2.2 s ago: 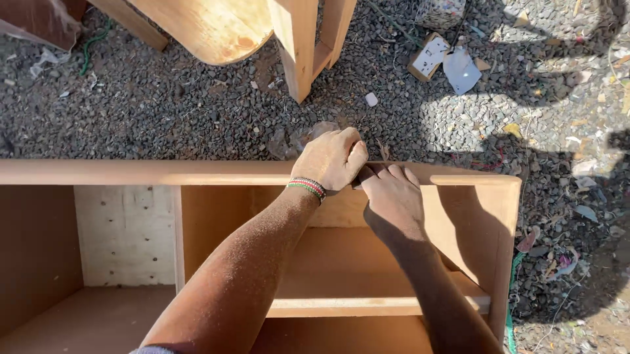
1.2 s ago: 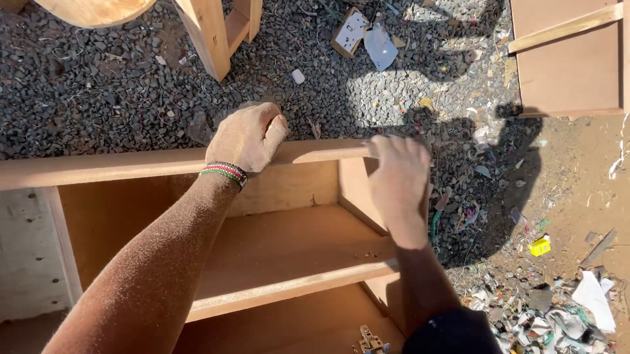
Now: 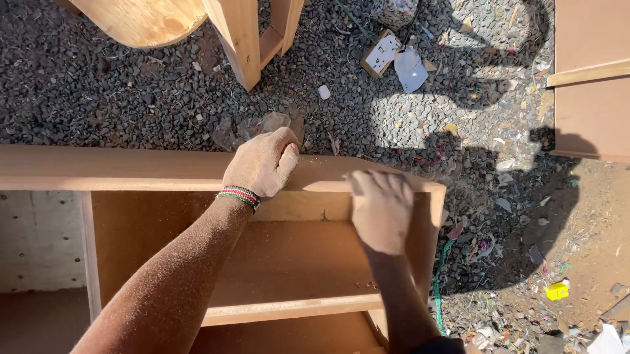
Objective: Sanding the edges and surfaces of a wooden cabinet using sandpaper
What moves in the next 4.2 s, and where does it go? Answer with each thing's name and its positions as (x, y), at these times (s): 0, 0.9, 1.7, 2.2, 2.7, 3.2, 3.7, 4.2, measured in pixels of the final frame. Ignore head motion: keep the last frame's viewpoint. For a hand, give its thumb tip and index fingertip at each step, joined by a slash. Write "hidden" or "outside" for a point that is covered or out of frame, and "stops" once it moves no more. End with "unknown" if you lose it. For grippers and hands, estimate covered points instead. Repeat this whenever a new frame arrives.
folded piece of sandpaper: (354, 182) (396, 178) (368, 189) (394, 192) (397, 189) (401, 185) (398, 185) (412, 176)
left hand: (296, 147)/(295, 147) (292, 144)/(286, 147) (287, 168)/(278, 170) unknown
right hand: (361, 193)/(355, 177) (405, 196)/(396, 173) (396, 210)/(373, 179) (412, 207)/(395, 185) (421, 201)/(416, 206) (399, 202)/(399, 171) (408, 204)/(396, 171) (419, 191)/(395, 166)

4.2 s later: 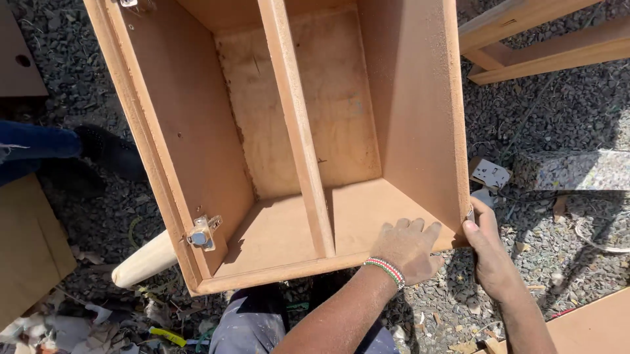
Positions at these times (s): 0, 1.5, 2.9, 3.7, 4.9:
folded piece of sandpaper: (471, 214) hidden (468, 256) (440, 106) (507, 247)
left hand: (441, 261)/(437, 230) (417, 221)/(410, 225) (415, 216)/(408, 223) (418, 210)/(407, 221) (417, 208)/(409, 212)
right hand: (469, 222)/(463, 198) (476, 51)/(446, 67) (469, 229)/(449, 213) (431, 105)/(442, 75) (512, 249)/(493, 210)

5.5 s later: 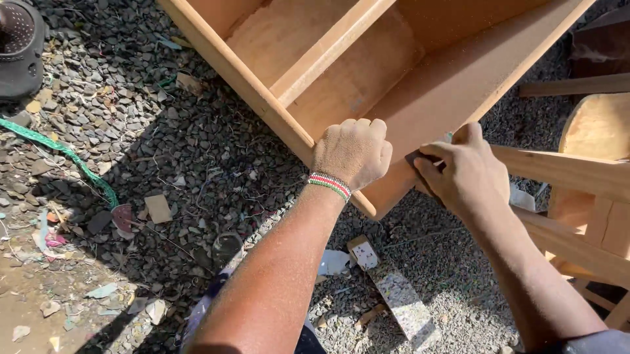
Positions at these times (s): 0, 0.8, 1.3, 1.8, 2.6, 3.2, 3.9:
folded piece of sandpaper: (425, 163) (399, 196) (383, 184) (439, 136) (393, 186) (399, 169) (385, 182)
left hand: (379, 142)/(374, 141) (377, 140)/(370, 138) (367, 138)/(360, 138) (365, 140)/(349, 148) (366, 139)/(347, 147) (363, 140)/(343, 149) (344, 148)/(331, 156)
right hand: (405, 175)/(410, 165) (423, 244)/(387, 197) (394, 186)/(390, 172) (431, 155)/(419, 140) (380, 220)/(364, 196) (408, 185)/(393, 173) (392, 216)/(380, 185)

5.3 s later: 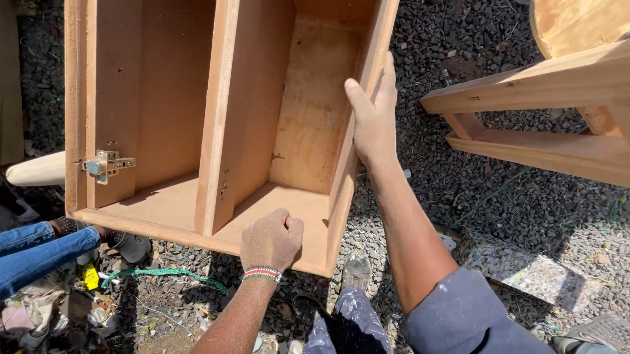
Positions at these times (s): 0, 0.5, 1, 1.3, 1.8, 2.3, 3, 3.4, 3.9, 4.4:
folded piece of sandpaper: hidden hidden hidden hidden hidden (299, 294) (307, 311) (331, 295) (343, 276) (324, 250)
left hand: (288, 222)/(282, 235) (294, 225)/(290, 235) (298, 223)/(289, 239) (301, 222)/(289, 240) (303, 221)/(292, 234) (311, 256)/(311, 251) (303, 253)/(311, 250) (311, 266)/(300, 260) (291, 264)/(306, 259) (311, 280)/(317, 259)
right hand: (352, 93)/(388, 64) (360, 151)/(380, 125) (320, 245)/(353, 216) (358, 47)/(400, 34) (333, 194)/(352, 171) (326, 268)/(343, 244) (317, 300)/(338, 277) (340, 291)/(367, 283) (366, 294)/(375, 266) (348, 256)/(352, 235)

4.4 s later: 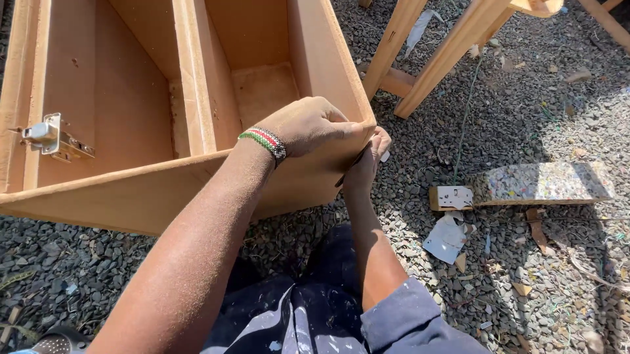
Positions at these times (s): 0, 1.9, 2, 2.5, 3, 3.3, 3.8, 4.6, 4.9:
folded piece of sandpaper: (354, 163) (346, 158) (372, 101) (360, 119) (333, 68) (332, 71) (363, 106) (317, 134) (284, 152)
left hand: (359, 134)/(352, 140) (353, 110)/(336, 138) (355, 108)/(336, 135) (348, 113)/(348, 126) (324, 46)/(330, 70) (311, 36)/(328, 67) (210, 89)/(205, 114) (217, 110)/(222, 128) (213, 100)/(234, 114)
right hand: (381, 134)/(372, 126) (365, 125)/(355, 104) (381, 103)/(389, 77) (379, 115)/(392, 92) (351, 86)/(352, 74) (337, 51)/(350, 60) (341, 104)/(368, 71) (298, 127)/(321, 89) (230, 155)/(241, 105)

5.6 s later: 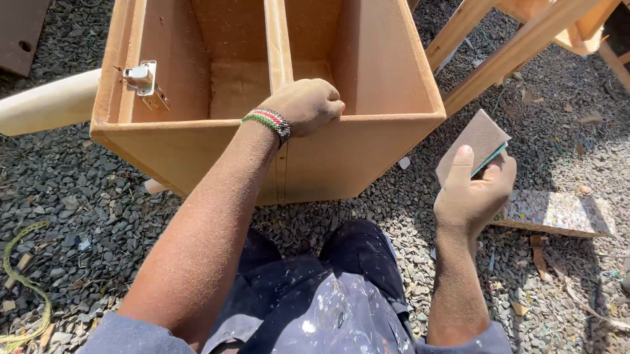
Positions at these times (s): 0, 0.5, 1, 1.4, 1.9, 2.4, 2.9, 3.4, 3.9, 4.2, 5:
folded piece of sandpaper: (474, 146) (426, 135) (420, 126) (421, 124) (325, 128) (392, 141) (399, 168) (409, 116) (409, 127) (389, 138) (390, 144)
left hand: (338, 108)/(331, 120) (346, 75)/(348, 97) (351, 69)/(358, 100) (344, 50)/(356, 99) (340, 44)/(351, 97) (360, 89)/(349, 109) (409, 124)/(382, 128) (489, 88)/(424, 121) (457, 93)/(424, 104) (417, 140)/(392, 128) (452, 101)/(410, 104)
right hand: (465, 151)/(477, 144) (397, 157)/(423, 124) (395, 145)/(419, 117) (401, 143)/(425, 119) (334, 162)/(326, 117) (378, 171)/(398, 140) (385, 183)/(413, 161) (426, 118)/(429, 100) (416, 129)/(428, 120) (396, 140)/(385, 122) (403, 148)/(391, 146)

